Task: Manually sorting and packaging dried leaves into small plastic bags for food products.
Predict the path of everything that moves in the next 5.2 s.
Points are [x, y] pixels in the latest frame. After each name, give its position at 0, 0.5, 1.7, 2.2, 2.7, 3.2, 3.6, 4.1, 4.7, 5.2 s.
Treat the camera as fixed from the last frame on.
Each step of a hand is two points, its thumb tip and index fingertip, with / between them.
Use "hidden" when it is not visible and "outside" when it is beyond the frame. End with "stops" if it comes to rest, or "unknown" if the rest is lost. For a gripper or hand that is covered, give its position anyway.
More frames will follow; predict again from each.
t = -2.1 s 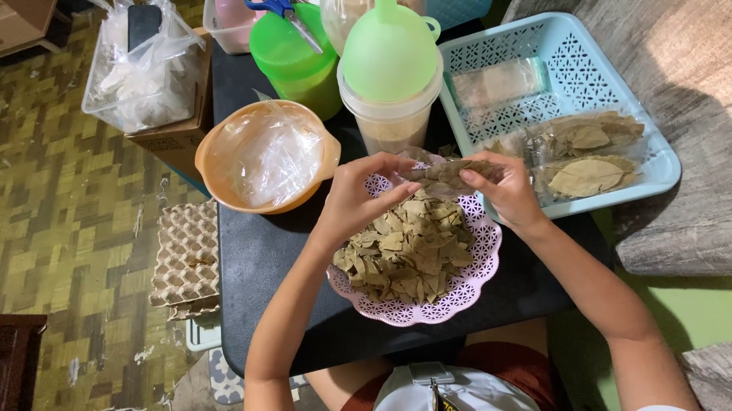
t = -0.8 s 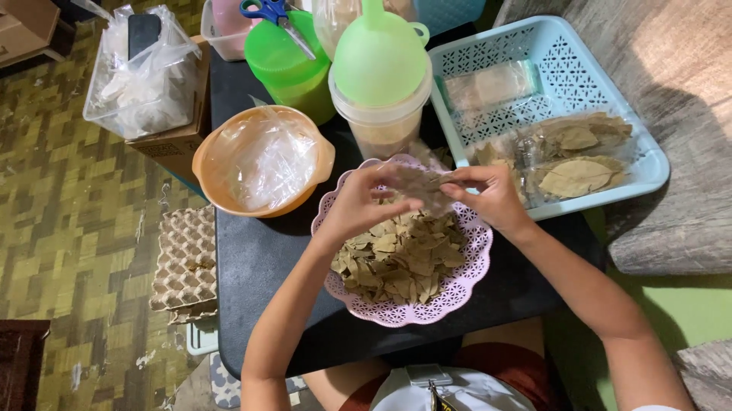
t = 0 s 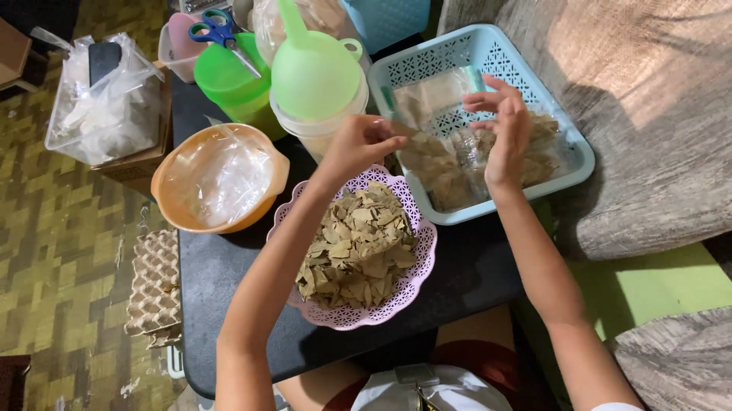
clear plastic bag packed with bay leaves: [426, 158] [441, 172] stops
small clear plastic bag: hidden hidden hidden hidden hidden [444, 86] [450, 73] [459, 70] [389, 169] [376, 203]
left hand: [407, 146]/[395, 148] [430, 165]/[416, 146] [434, 117]/[421, 88] [422, 94]/[418, 98] [456, 100]/[466, 96] [479, 98]/[485, 97] [466, 23]/[467, 26] [482, 34]/[478, 36] [382, 181]/[369, 159] [362, 218]/[355, 206]
right hand: [513, 100]/[485, 79] [500, 99]/[489, 82] [500, 93]/[489, 80] [500, 98]/[489, 85] [505, 95]/[494, 83] [506, 94]/[493, 82] [508, 96]/[499, 82] [509, 97]/[523, 69] [382, 190]/[380, 185] [366, 206]/[361, 197]

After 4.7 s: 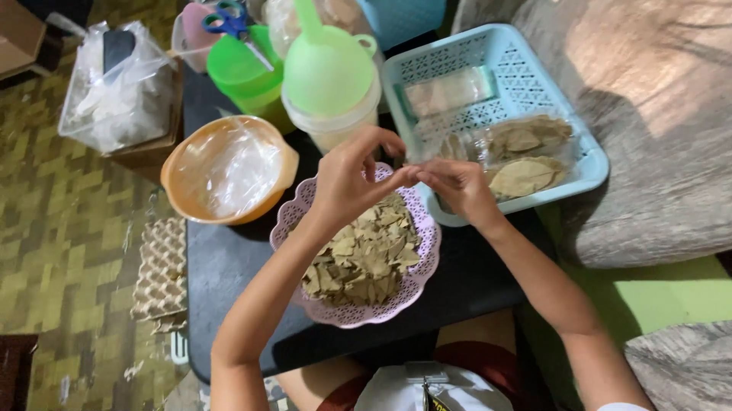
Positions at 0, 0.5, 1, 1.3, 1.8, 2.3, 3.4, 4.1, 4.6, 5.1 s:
small clear plastic bag: [420, 158] [407, 191] [397, 199] [463, 255] [490, 300] [377, 223] [363, 212] [364, 199] [384, 184] [383, 181]
left hand: [415, 169]/[402, 147] [393, 206]/[388, 193] [389, 214]/[385, 198] [452, 273]/[452, 262] [466, 323]/[485, 291] [369, 253]/[391, 237] [359, 226]/[383, 219] [324, 203]/[341, 188] [354, 230]/[350, 193] [363, 225]/[370, 191]
right hand: [410, 179]/[408, 174] [394, 195]/[389, 186] [398, 215]/[394, 202] [457, 265]/[449, 246] [483, 309]/[467, 270] [391, 255]/[354, 209] [360, 238]/[348, 195] [368, 216]/[361, 190] [384, 196]/[377, 174] [381, 196]/[377, 173]

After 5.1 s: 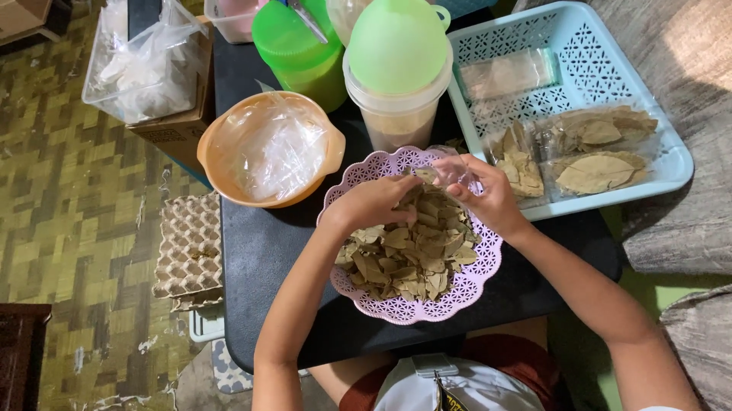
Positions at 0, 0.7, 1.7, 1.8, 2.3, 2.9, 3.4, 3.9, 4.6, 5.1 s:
small clear plastic bag: [444, 175] [451, 176] [448, 181] [446, 180] [441, 185] [440, 188] [442, 190] [441, 190] [433, 187] [430, 186]
dried bay leaf: hidden hidden hidden hidden [389, 170] [427, 189] [438, 192] hidden hidden hidden
left hand: [410, 220]/[418, 183] [416, 212]/[417, 191] [409, 209]/[420, 191] [410, 209]/[422, 194] [373, 164]/[373, 162] [411, 182]/[411, 181] [424, 187]/[426, 184] [433, 198]/[430, 191] [402, 196]/[402, 186] [397, 184]/[398, 175]
right hand: [444, 192]/[435, 165] [443, 196]/[439, 168] [435, 202]/[438, 165] [436, 203]/[439, 165] [431, 207]/[438, 166] stops

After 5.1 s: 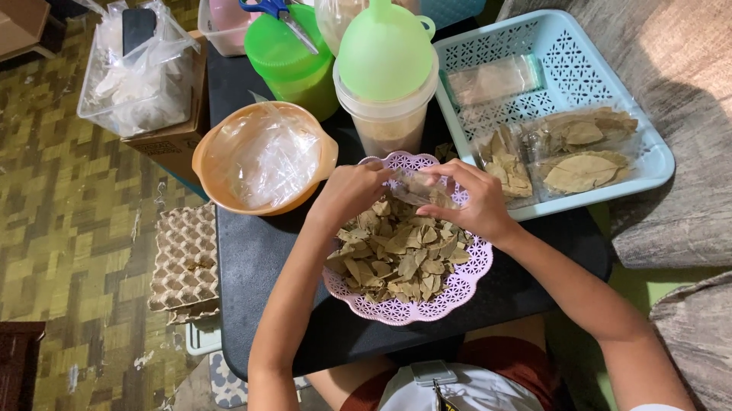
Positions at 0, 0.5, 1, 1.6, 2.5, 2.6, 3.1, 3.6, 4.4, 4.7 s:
small clear plastic bag: [419, 190] [421, 192] [424, 191] [432, 193] [430, 200] [431, 201] [433, 194] [435, 186] [436, 189] [427, 185]
dried bay leaf: hidden [382, 153] [409, 188] [434, 194] hidden hidden hidden hidden hidden hidden
left hand: [387, 189]/[389, 181] [364, 159]/[368, 147] [391, 188]/[400, 181] [425, 222]/[426, 200] [425, 201]/[437, 191] [424, 206]/[438, 193] [419, 191]/[438, 176] [402, 195]/[443, 167] [421, 195]/[430, 186] [392, 188]/[405, 182]
right hand: [418, 210]/[424, 172] [418, 208]/[422, 170] [416, 208]/[423, 173] [418, 215]/[421, 174] [426, 197]/[423, 184] [425, 200]/[424, 183] [443, 187]/[430, 146] [432, 190]/[425, 182] stops

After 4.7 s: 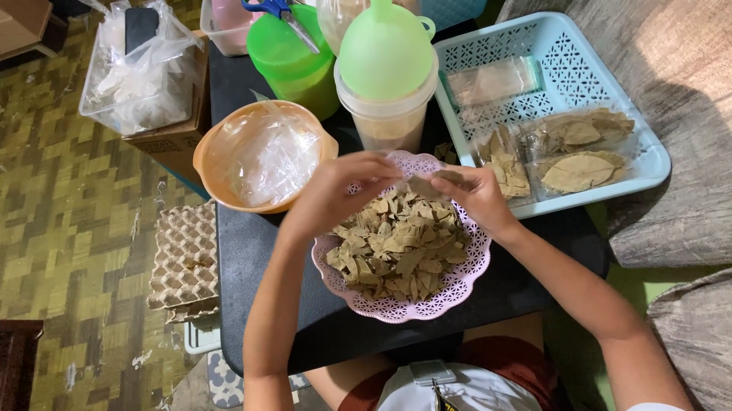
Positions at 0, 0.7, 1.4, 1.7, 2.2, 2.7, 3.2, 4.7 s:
small clear plastic bag: [427, 182] [443, 155] [441, 156] stops
left hand: [392, 183]/[405, 178] [421, 223]/[436, 181] [420, 231]/[421, 212] [390, 222]/[397, 209] [398, 251]/[407, 224] [414, 212]/[426, 203] [414, 218]/[410, 212] [368, 161]/[363, 143]
right hand: [431, 183]/[425, 181] [448, 158]/[446, 153] [450, 162]/[447, 161] [448, 163]/[446, 160] [449, 164]/[447, 161] [447, 163]/[444, 159] [447, 164]/[445, 159] [448, 170]/[446, 167]

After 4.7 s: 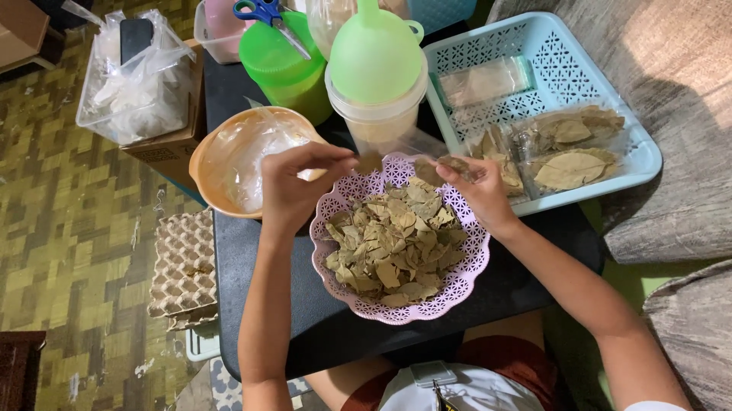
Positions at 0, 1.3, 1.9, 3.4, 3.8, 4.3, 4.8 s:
small clear plastic bag: [430, 162] [418, 173] [416, 176] [419, 186] [422, 189] [425, 192] [432, 187]
dried bay leaf: [367, 163] [371, 150] [369, 153] [412, 177] [415, 180] [423, 186] [428, 184]
left hand: [358, 166]/[353, 148] [353, 153]/[349, 151] [347, 151]/[347, 149] [386, 178]/[379, 175] [395, 184]/[388, 182] [404, 190]/[398, 187] [396, 190]/[388, 183]
right hand: [440, 172]/[438, 170] [428, 179]/[423, 184] [428, 183]/[425, 188] [421, 197]/[419, 182] [427, 189]/[428, 173] [427, 193]/[431, 177] [429, 188]/[432, 170]

